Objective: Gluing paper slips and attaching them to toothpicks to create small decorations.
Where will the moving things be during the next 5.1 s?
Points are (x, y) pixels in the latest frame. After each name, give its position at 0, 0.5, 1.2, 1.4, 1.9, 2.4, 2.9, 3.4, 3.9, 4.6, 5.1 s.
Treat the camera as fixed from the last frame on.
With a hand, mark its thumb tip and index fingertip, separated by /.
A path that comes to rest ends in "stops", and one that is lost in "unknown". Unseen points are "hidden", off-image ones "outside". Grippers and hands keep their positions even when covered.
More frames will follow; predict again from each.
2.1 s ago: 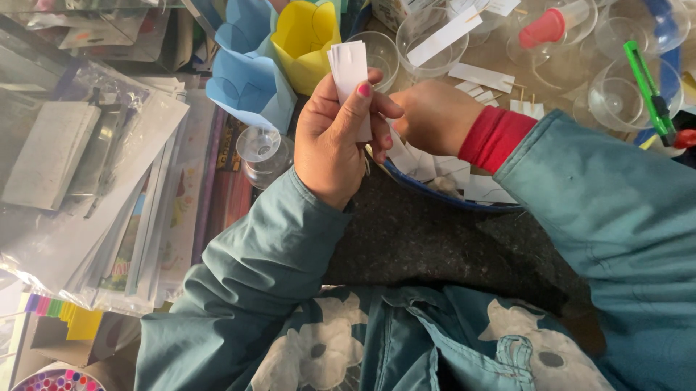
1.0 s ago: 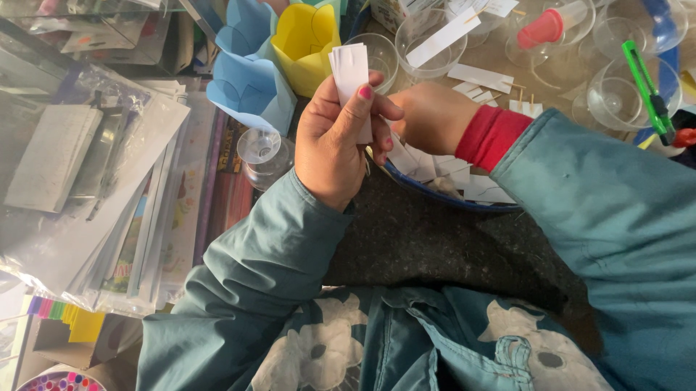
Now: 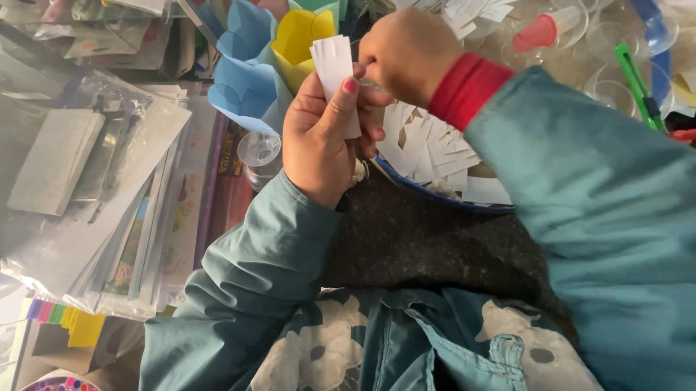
bunch of white paper slips: (337, 83) (342, 83) (378, 102) (393, 111) (419, 127) (425, 130) (424, 131) (422, 128) (422, 130) (406, 119) (373, 96)
wooden toothpick: hidden hidden hidden (452, 100) (457, 114) (456, 116) (455, 117) (455, 107) (456, 103) (472, 94) (484, 79)
single white paper slip: hidden hidden hidden hidden hidden hidden hidden hidden (446, 126) (442, 124) (461, 114)
left hand: (343, 84)/(358, 70) (349, 86)/(364, 69) (387, 105)/(395, 98) (404, 118)/(409, 106) (430, 146)/(431, 134) (432, 149)/(437, 129) (432, 152)/(438, 128) (427, 147)/(434, 128) (420, 135)/(434, 126) (410, 120)/(425, 107) (377, 96)/(389, 82)
right hand: (367, 68)/(382, 68) (340, 61)/(363, 65) (409, 56)/(385, 22) (467, 78)/(452, 67) (474, 103)/(471, 101) (470, 107)/(466, 104) (472, 109)/(467, 106) (482, 94)/(477, 81) (470, 119)/(461, 114) (478, 109)/(469, 105) (488, 89)/(486, 96)

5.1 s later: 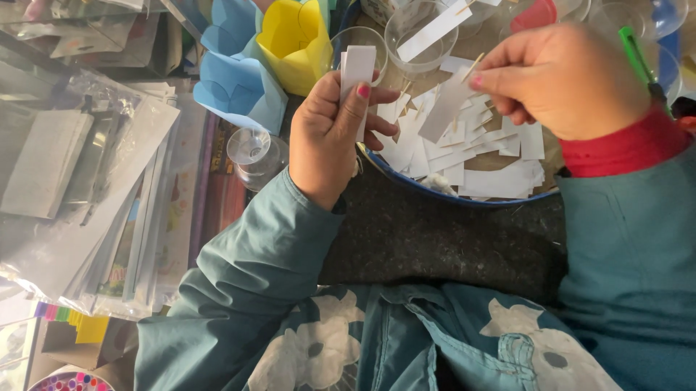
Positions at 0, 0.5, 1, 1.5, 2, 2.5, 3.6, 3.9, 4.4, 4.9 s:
bunch of white paper slips: (357, 89) (353, 89) (358, 88) (358, 88) (357, 85) (392, 106) (422, 117) (419, 118) (423, 116) (428, 136)
wooden toothpick: (472, 67) (402, 108) (402, 113) (403, 109) (403, 106) hidden hidden hidden hidden hidden
single white paper slip: (447, 105) (400, 144) (396, 144) (396, 145) (396, 145) hidden hidden hidden hidden hidden
left hand: (360, 89)/(373, 74) (357, 86)/(369, 76) (361, 88)/(372, 76) (360, 87)/(374, 76) (361, 85)/(373, 78) (398, 115)/(402, 110) (412, 134)/(414, 137) (411, 137)/(413, 133) (414, 139)/(418, 123) (392, 141)/(403, 120)
right hand: (476, 77)/(476, 85) (411, 117)/(418, 125) (406, 122)/(421, 130) (417, 124)/(403, 122) (429, 94)/(412, 90) (438, 91)/(444, 87) (445, 125)/(445, 98) (445, 105)/(453, 103) (448, 103)/(453, 96) (455, 125)/(450, 94)

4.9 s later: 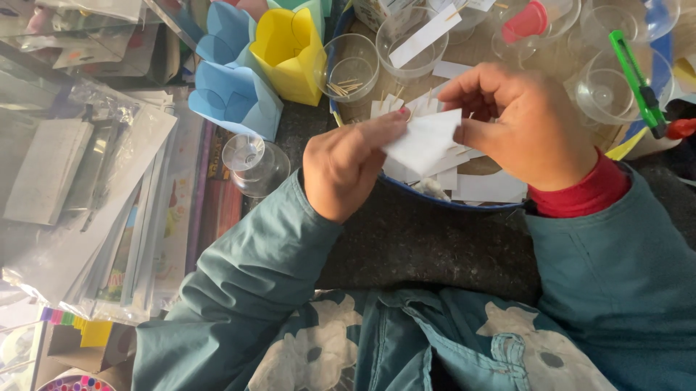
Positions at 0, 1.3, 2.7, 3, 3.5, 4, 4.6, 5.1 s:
bunch of white paper slips: (422, 141) (418, 132) (415, 123) (411, 120) (408, 111) (429, 157) (440, 174) (421, 121)
left hand: (387, 147)/(396, 125) (409, 153)/(408, 140) (407, 144)/(406, 129) (404, 141)/(401, 126) (397, 135)/(397, 117) (398, 154)/(410, 140) (419, 181)/(423, 163) (405, 146)/(407, 127)
right hand: (449, 129)/(443, 99) (436, 137)/(458, 122) (445, 115)/(447, 98) (444, 116)/(447, 92) (439, 123)/(447, 99) (493, 66)/(483, 68) (488, 64)/(486, 67) (564, 37)/(575, 41)

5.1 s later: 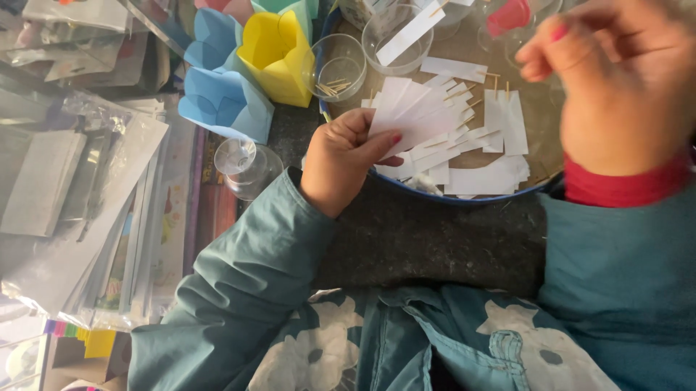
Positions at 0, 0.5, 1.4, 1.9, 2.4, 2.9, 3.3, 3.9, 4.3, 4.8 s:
white glue bottle with orange nozzle: (639, 125) (639, 125) outside (513, 103) (505, 107) (497, 112) (503, 110) (511, 112) (503, 115) (515, 106)
right hand: (546, 23)/(558, 26) outside (677, 109)/(690, 72) (494, 111)/(513, 86) (485, 110)/(508, 88) (478, 117)/(497, 95) (481, 115)/(502, 92) (492, 117)/(511, 93) (485, 117)/(507, 93) (499, 111)/(517, 87)

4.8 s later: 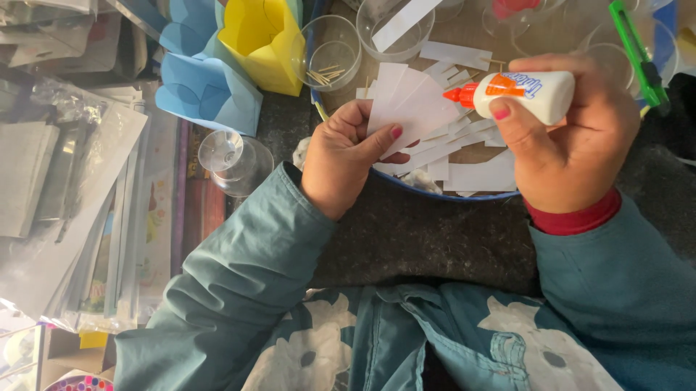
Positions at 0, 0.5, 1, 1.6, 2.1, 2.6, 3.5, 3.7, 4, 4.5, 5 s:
bunch of white paper slips: (407, 104) (412, 110) (429, 131) (431, 131) (430, 132) (429, 133) (424, 126) stops
white glue bottle with orange nozzle: (522, 97) (513, 104) (500, 111) (501, 112) (503, 109) (527, 105) (516, 110) (514, 109) (515, 108) (508, 114) (543, 100)
left hand: (394, 134)/(395, 115) (398, 139)/(398, 117) (415, 156)/(419, 127) (414, 158)/(417, 115) (414, 159)/(417, 110) (414, 160)/(414, 113) (410, 154)/(406, 113) stops
right hand: (501, 100)/(521, 74) (487, 112)/(510, 77) (473, 114)/(500, 81) (474, 113)/(500, 80) (477, 115)/(500, 81) (502, 112)/(529, 77) (492, 114)/(516, 83) (488, 112)/(512, 84) (487, 112)/(513, 82) (480, 117)/(505, 89) (517, 102)/(546, 71)

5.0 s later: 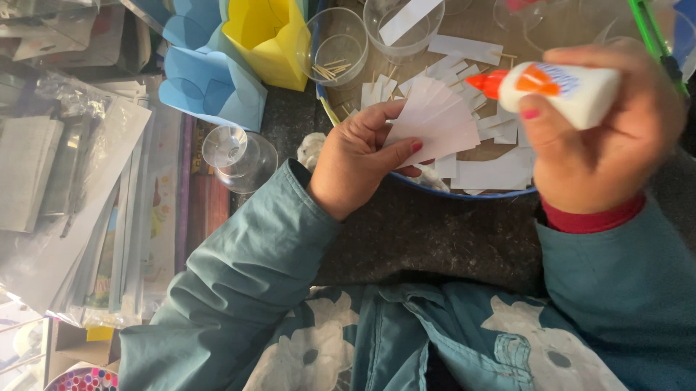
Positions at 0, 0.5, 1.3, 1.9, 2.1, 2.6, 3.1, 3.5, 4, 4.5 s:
bunch of white paper slips: (431, 119) (423, 110) (423, 108) (423, 108) (423, 109) (424, 106) (430, 105) (442, 108) (412, 111) (426, 130)
white glue bottle with orange nozzle: (556, 92) (546, 103) (530, 107) (524, 111) (535, 106) (693, 41) outside outside (676, 111) hidden
left hand: (415, 150)/(414, 107) (408, 139)/(411, 107) (408, 139)/(412, 109) (408, 140)/(412, 108) (408, 140)/(412, 108) (410, 137)/(411, 107) (416, 135)/(416, 104) (428, 136)/(427, 107) (401, 140)/(400, 114) (409, 160)/(407, 129)
right hand: (527, 95)/(559, 61) (517, 108)/(545, 77) (496, 108)/(529, 79) (487, 111)/(521, 81) (502, 107)/(536, 76) outside/(683, 21) outside (685, 147)/outside (638, 129)/outside (656, 136)/(661, 102)

